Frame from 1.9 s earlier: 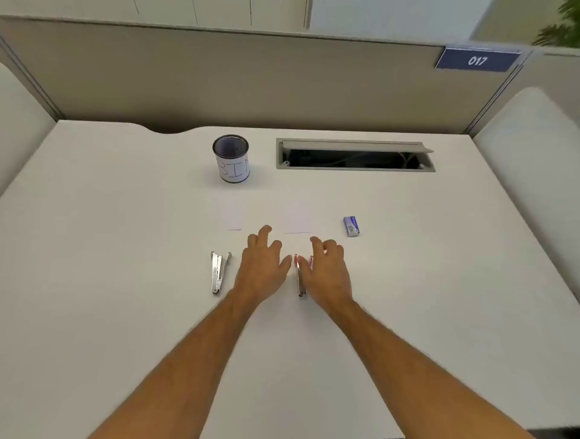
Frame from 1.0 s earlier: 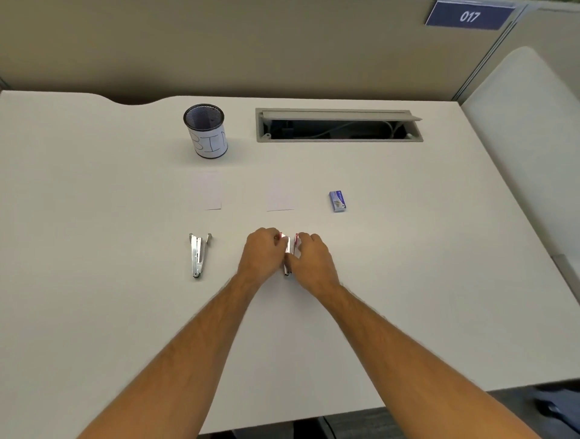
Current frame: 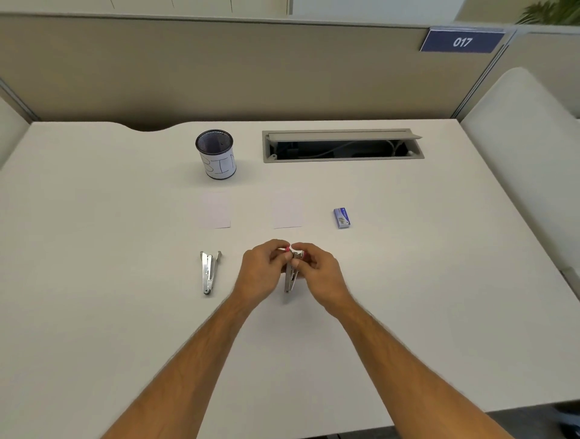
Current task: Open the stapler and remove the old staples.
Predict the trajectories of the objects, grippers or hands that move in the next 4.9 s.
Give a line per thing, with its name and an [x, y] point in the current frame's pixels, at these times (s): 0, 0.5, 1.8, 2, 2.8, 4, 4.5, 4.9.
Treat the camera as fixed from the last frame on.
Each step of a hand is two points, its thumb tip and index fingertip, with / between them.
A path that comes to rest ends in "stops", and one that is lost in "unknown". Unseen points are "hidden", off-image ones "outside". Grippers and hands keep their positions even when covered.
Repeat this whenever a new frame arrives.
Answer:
silver stapler with pink tips: [292, 270] [288, 261] [300, 255] [298, 261] [304, 241] [295, 251] [299, 247] [297, 245]
left hand: [287, 253]/[290, 247] [283, 245]/[284, 240] [305, 263]/[313, 232] [307, 259]/[318, 230] [298, 247]/[301, 241] [283, 245]/[297, 236] [305, 261]/[298, 240] [293, 258]/[291, 258]
right hand: [296, 261]/[292, 248] [293, 248]/[289, 246] [323, 235]/[315, 228] [320, 236]/[311, 228] [312, 236]/[302, 228] [310, 230]/[300, 225] [322, 228]/[314, 222] [317, 226]/[311, 219]

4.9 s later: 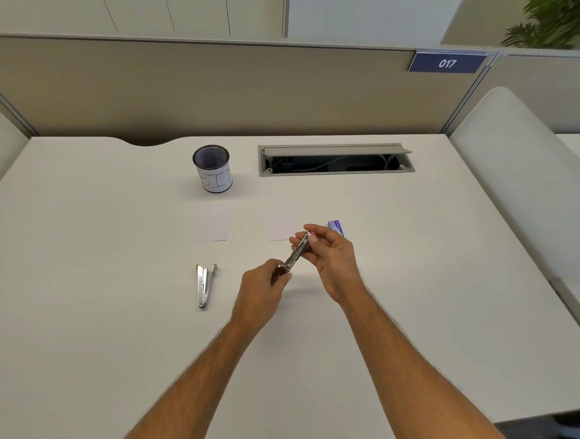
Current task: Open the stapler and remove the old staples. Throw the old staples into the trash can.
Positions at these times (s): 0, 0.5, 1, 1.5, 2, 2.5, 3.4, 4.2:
silver stapler with pink tips: [292, 259] [290, 259] [286, 253] [286, 254] [288, 251] [282, 268] [275, 292] [275, 292]
left hand: [288, 272]/[286, 271] [285, 271]/[287, 272] [280, 268]/[283, 265] [276, 271]/[281, 267] [277, 278]/[281, 273] [277, 281]/[275, 281] [268, 250]/[271, 249] [203, 197]/[204, 196]
right hand: [311, 240]/[305, 233] [311, 241]/[306, 232] [287, 258]/[283, 258] [289, 258]/[281, 263] [286, 266]/[284, 261] [303, 258]/[296, 260] [279, 245]/[273, 250] [224, 183]/[224, 186]

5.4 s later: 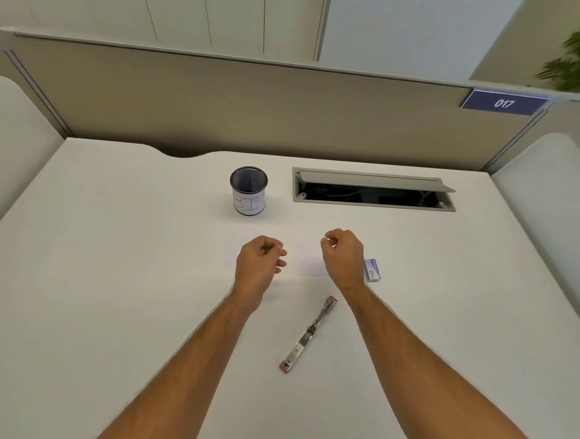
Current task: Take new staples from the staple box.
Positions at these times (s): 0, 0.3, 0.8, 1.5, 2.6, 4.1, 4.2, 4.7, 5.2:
small blue staple box: [372, 270] [370, 266] [372, 268] [366, 278] [352, 280] [354, 280] [354, 280] [357, 282] [361, 284]
strip of new staples: hidden hidden hidden hidden hidden [395, 285] [397, 293] [390, 314] hidden
left hand: [275, 251]/[281, 249] [310, 279]/[316, 277] [337, 290]/[340, 291] [367, 279]/[356, 276] [344, 273]/[340, 275] [346, 273]/[341, 275] [346, 274]/[341, 273] [350, 275]/[346, 269] [354, 280]/[354, 273]
right hand: [327, 237]/[327, 234] [356, 267]/[369, 265] [374, 276]/[380, 276] [371, 291]/[377, 277] [380, 294]/[377, 282] [398, 280]/[401, 275] [399, 284]/[398, 278] [375, 294]/[369, 290] [375, 292]/[373, 291]

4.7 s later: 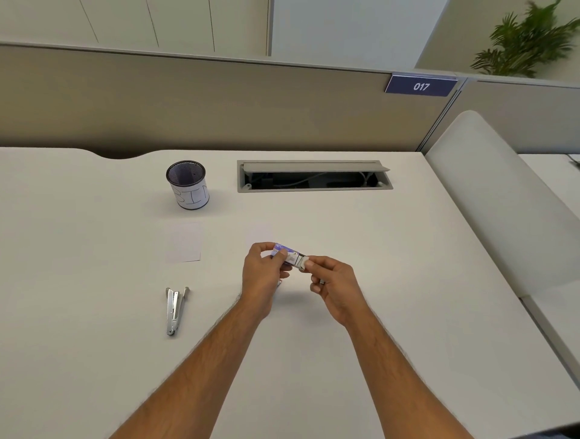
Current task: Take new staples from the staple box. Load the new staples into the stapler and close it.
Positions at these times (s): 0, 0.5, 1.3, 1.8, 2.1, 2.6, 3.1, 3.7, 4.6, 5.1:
small blue staple box: [289, 256] [292, 257] [294, 258] [297, 261] [300, 263] [324, 263] [330, 246] stops
strip of new staples: [322, 281] hidden hidden hidden hidden hidden hidden [296, 269] hidden hidden
left hand: [282, 251]/[278, 246] [287, 255]/[287, 249] [289, 256]/[286, 250] [295, 260]/[292, 252] [297, 261]/[294, 249] [298, 262]/[288, 258] [260, 271]/[263, 269] [273, 273]/[276, 268] [249, 282]/[253, 281] [261, 287]/[270, 281]
right hand: [307, 265]/[302, 263] [307, 263]/[306, 263] [309, 265]/[306, 264] [311, 267]/[310, 268] [309, 271]/[312, 261] [322, 267]/[328, 269] [327, 250]/[334, 254] [297, 256]/[292, 259] [251, 277]/[248, 277] [268, 274]/[261, 280]

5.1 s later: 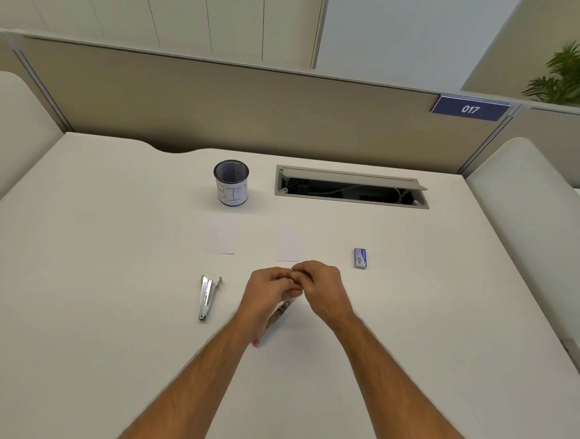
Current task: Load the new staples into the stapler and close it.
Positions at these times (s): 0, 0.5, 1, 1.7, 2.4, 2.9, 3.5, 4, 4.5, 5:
silver stapler with pink tips: [276, 316] [276, 316] [285, 306] [283, 303] [283, 303] [282, 304] [284, 304] [286, 302] [285, 312] [290, 309]
strip of new staples: hidden [293, 274] [307, 280] hidden hidden hidden hidden hidden hidden hidden
left hand: [292, 286]/[301, 281] [287, 278]/[299, 281] [282, 323]/[276, 299] [271, 310]/[274, 306] [272, 307]/[274, 305] [272, 304]/[275, 303] [273, 304]/[275, 303] [275, 303]/[277, 301] [283, 310]/[280, 316] [287, 313]/[281, 315]
right hand: [299, 274]/[291, 279] [298, 276]/[296, 278] [306, 278]/[307, 281] [296, 299]/[295, 299] [296, 300]/[292, 300] [296, 301]/[294, 302] [295, 305]/[289, 303] [309, 300]/[305, 298] [293, 301]/[293, 302] [308, 299]/[303, 296]

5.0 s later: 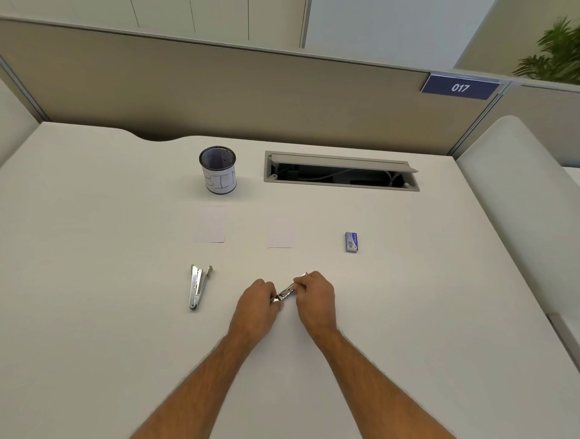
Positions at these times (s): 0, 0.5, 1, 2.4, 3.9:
silver stapler with pink tips: [282, 295] [281, 294] [283, 295] [292, 282] [285, 287]
left hand: [279, 299]/[274, 301] [279, 301]/[270, 304] [279, 300]/[272, 305] [288, 297]/[281, 297] [277, 295]/[277, 273]
right hand: [300, 285]/[295, 282] [298, 287]/[291, 287] [301, 294]/[292, 292] [297, 281]/[301, 266] [286, 292]/[285, 286]

